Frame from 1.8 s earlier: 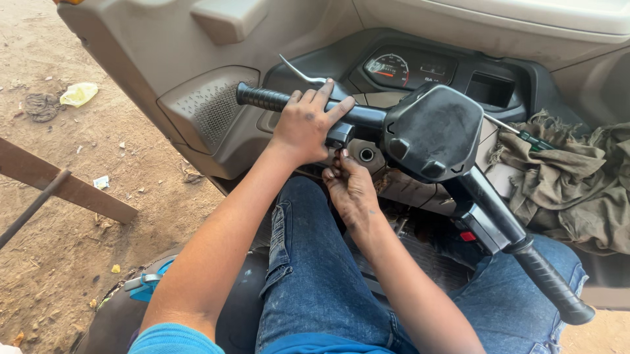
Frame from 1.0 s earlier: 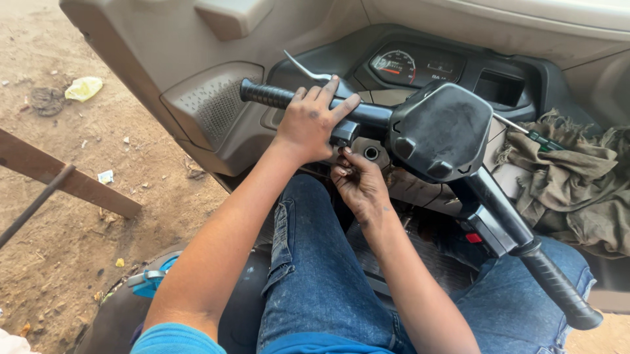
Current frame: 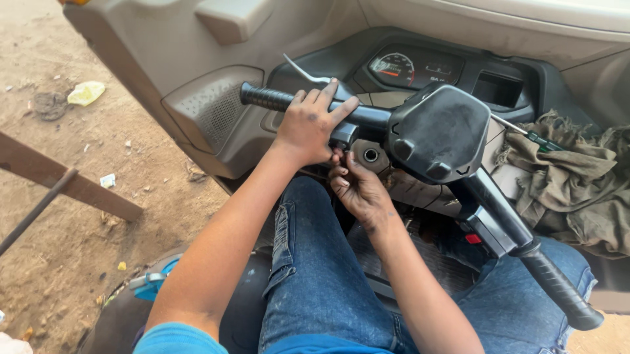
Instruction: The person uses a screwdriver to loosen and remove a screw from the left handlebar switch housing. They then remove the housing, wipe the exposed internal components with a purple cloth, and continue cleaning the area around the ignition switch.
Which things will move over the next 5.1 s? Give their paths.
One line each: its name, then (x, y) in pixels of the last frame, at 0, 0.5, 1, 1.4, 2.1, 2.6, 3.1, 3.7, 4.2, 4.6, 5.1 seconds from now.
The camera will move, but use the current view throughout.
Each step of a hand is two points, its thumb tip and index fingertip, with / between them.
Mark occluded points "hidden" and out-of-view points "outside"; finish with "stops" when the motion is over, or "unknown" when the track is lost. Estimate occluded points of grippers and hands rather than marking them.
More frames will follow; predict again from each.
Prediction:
black switch housing: (341, 142) (339, 142) (338, 143) (337, 142) (338, 143) (338, 145) (337, 145) (339, 147) (334, 152) (323, 160) (326, 176)
small metal screw: (344, 151) (342, 152) (341, 152) (339, 152) (342, 154) (342, 155) (339, 155) (335, 175) (544, 108) hidden hidden
left hand: (333, 151)/(355, 99) (333, 149)/(354, 98) (331, 149)/(352, 98) (334, 146)/(353, 98) (333, 150)/(353, 99) (333, 152)/(353, 100) (334, 150)/(352, 100) (326, 150)/(354, 102) (331, 154)/(343, 104) (314, 169)/(304, 159) (335, 185)/(328, 171)
right hand: (350, 154)/(339, 154) (346, 151)/(343, 152) (348, 152)/(338, 152) (344, 151)/(339, 153) (347, 152)/(338, 153) (348, 155)/(338, 156) (349, 153)/(338, 156) (335, 182)/(333, 190) (552, 126)/(549, 126) (492, 104)/(497, 100) (600, 183)/(616, 170)

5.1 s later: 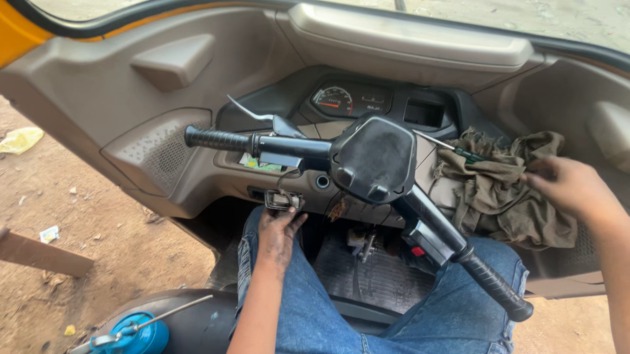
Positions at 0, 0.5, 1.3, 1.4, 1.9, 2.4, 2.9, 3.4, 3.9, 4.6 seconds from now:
black switch housing: (283, 201) (295, 213) (297, 215) (297, 215) (297, 212) (299, 216) (296, 215) (294, 213) (298, 215) (312, 218)
green-handled screwdriver: (457, 150) (457, 150) (457, 150) (457, 150) (431, 110) (395, 120) (418, 132) stops
large olive-khaki rag: (510, 192) (504, 185) (501, 190) (499, 189) (521, 182) (521, 182) (493, 188) (535, 202) (495, 189) (495, 189)
left hand: (293, 209)/(285, 195) (300, 222)/(299, 201) (302, 223)/(303, 206) (301, 224)/(302, 205) (301, 220)/(300, 200) (302, 224)/(300, 201) (300, 225)/(300, 203) (296, 222)/(297, 201) (303, 225)/(296, 200) (317, 223)/(316, 206)
right hand: (523, 178)/(534, 166) (523, 189)/(524, 185) (493, 184)/(512, 164) (486, 173)/(502, 159) (440, 128)/(438, 123) (400, 133)/(391, 117) (469, 163)/(473, 139) (615, 210)/(621, 198) (534, 179)/(518, 142) outside

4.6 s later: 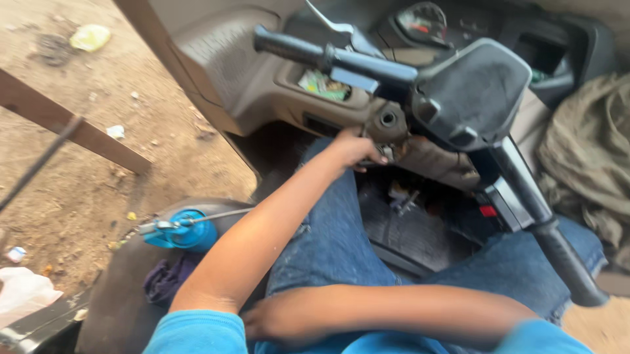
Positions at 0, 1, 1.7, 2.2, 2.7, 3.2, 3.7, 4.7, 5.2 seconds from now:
black switch housing: (376, 153) (364, 139) (400, 138) (378, 146) (365, 151) (366, 153) (369, 160) (372, 169) (373, 164)
purple cloth: (169, 279) (420, 201) (430, 196) (413, 165) (387, 131) (382, 123) (375, 141) (379, 149) (394, 127)
left hand: (381, 160)/(382, 142) (368, 149)/(367, 130) (399, 146)/(379, 125) (387, 151)/(374, 140) (377, 157)/(372, 145) (374, 158)/(373, 145) (383, 158)/(370, 145) (378, 167)/(378, 151) (367, 166)/(373, 151)
right hand: (278, 350)/(262, 349) (448, 194)/(435, 197) (462, 186)/(465, 189) (444, 147)/(442, 139) (392, 134)/(396, 114) (391, 106)/(387, 103) (382, 143)/(380, 131) (376, 145)/(367, 141) (400, 107)/(389, 99)

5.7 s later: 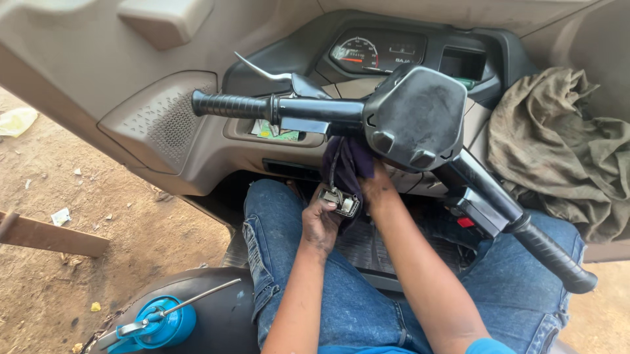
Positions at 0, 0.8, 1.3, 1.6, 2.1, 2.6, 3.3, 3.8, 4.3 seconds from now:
purple cloth: (348, 164) (336, 166) (340, 169) (342, 166) (351, 163) (343, 174) (360, 171) (348, 187) (344, 184)
left hand: (331, 205)/(333, 193) (334, 204)/(337, 194) (331, 205)/(335, 189) (341, 204)/(342, 194) (350, 201)/(334, 195) (349, 202)/(335, 199) (358, 201)/(342, 203) (352, 209)/(342, 197) (354, 205)/(341, 194)
right hand: (349, 141)/(344, 136) (339, 167)/(336, 161) (344, 171)/(338, 169) (345, 159)/(340, 158) (352, 156)/(350, 152) (346, 175)/(344, 174) (373, 167)/(363, 163) (343, 175)/(348, 172) (347, 180)/(344, 172)

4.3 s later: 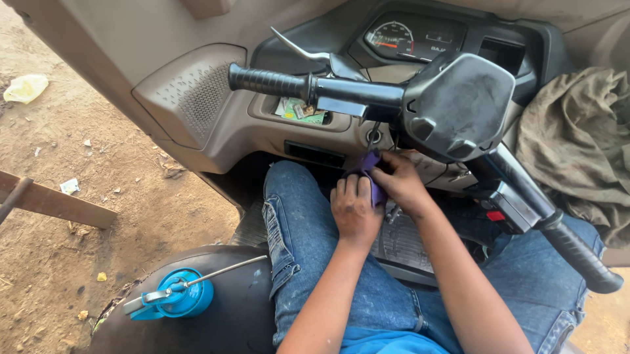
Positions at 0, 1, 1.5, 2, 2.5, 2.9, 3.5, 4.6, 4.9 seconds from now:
black switch housing: (362, 189) (349, 183) (359, 186) (357, 183) (364, 188) (354, 182) (356, 182) (366, 186) (357, 181)
purple cloth: (368, 173) (358, 154) (362, 156) (366, 169) (360, 161) (365, 169) (366, 174) (369, 179) (377, 192)
left hand: (379, 194)/(368, 182) (360, 182)/(354, 184) (375, 185)/(366, 190) (361, 179)/(363, 171) (350, 180)/(351, 175) (359, 176)/(362, 171) (353, 173)/(360, 171) (375, 184)/(370, 172) (364, 178)/(361, 172)
right hand: (372, 169)/(368, 161) (371, 133)/(373, 128) (377, 130)/(373, 123) (368, 166)/(365, 158) (372, 136)/(367, 130) (368, 167)/(367, 162) (379, 181)/(371, 179) (385, 180)/(376, 182) (387, 191)/(377, 179)

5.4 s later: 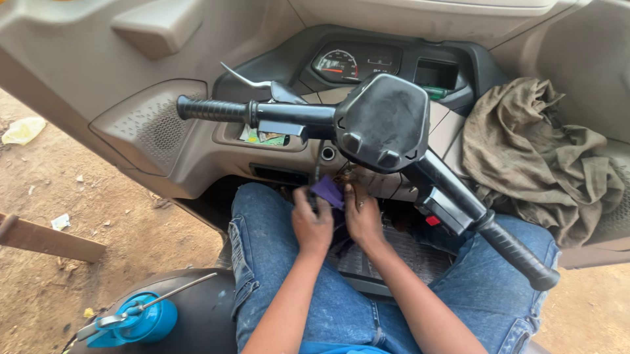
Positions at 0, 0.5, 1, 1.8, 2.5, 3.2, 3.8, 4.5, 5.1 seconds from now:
black switch housing: (313, 201) (316, 195) (318, 195) (317, 195) (319, 193) (309, 194) (317, 191) (298, 189) (296, 189)
purple cloth: (330, 196) (370, 211) (348, 202) (339, 193) (343, 205) (332, 176) (343, 197) (334, 208) (316, 202)
left hand: (322, 196)/(312, 189) (308, 186)/(306, 188) (311, 186)/(309, 187) (324, 190)/(310, 185) (322, 187)/(307, 184) (314, 191)/(302, 182) (332, 195)/(318, 183) (276, 184)/(296, 176) (285, 181)/(295, 192)
right hand: (349, 188)/(346, 188) (394, 174)/(381, 167) (350, 204)/(347, 185) (339, 196)/(333, 187) (346, 189)/(336, 188) (328, 197)/(335, 190) (357, 183)/(354, 178) (361, 185)/(354, 186) (317, 212)/(319, 208)

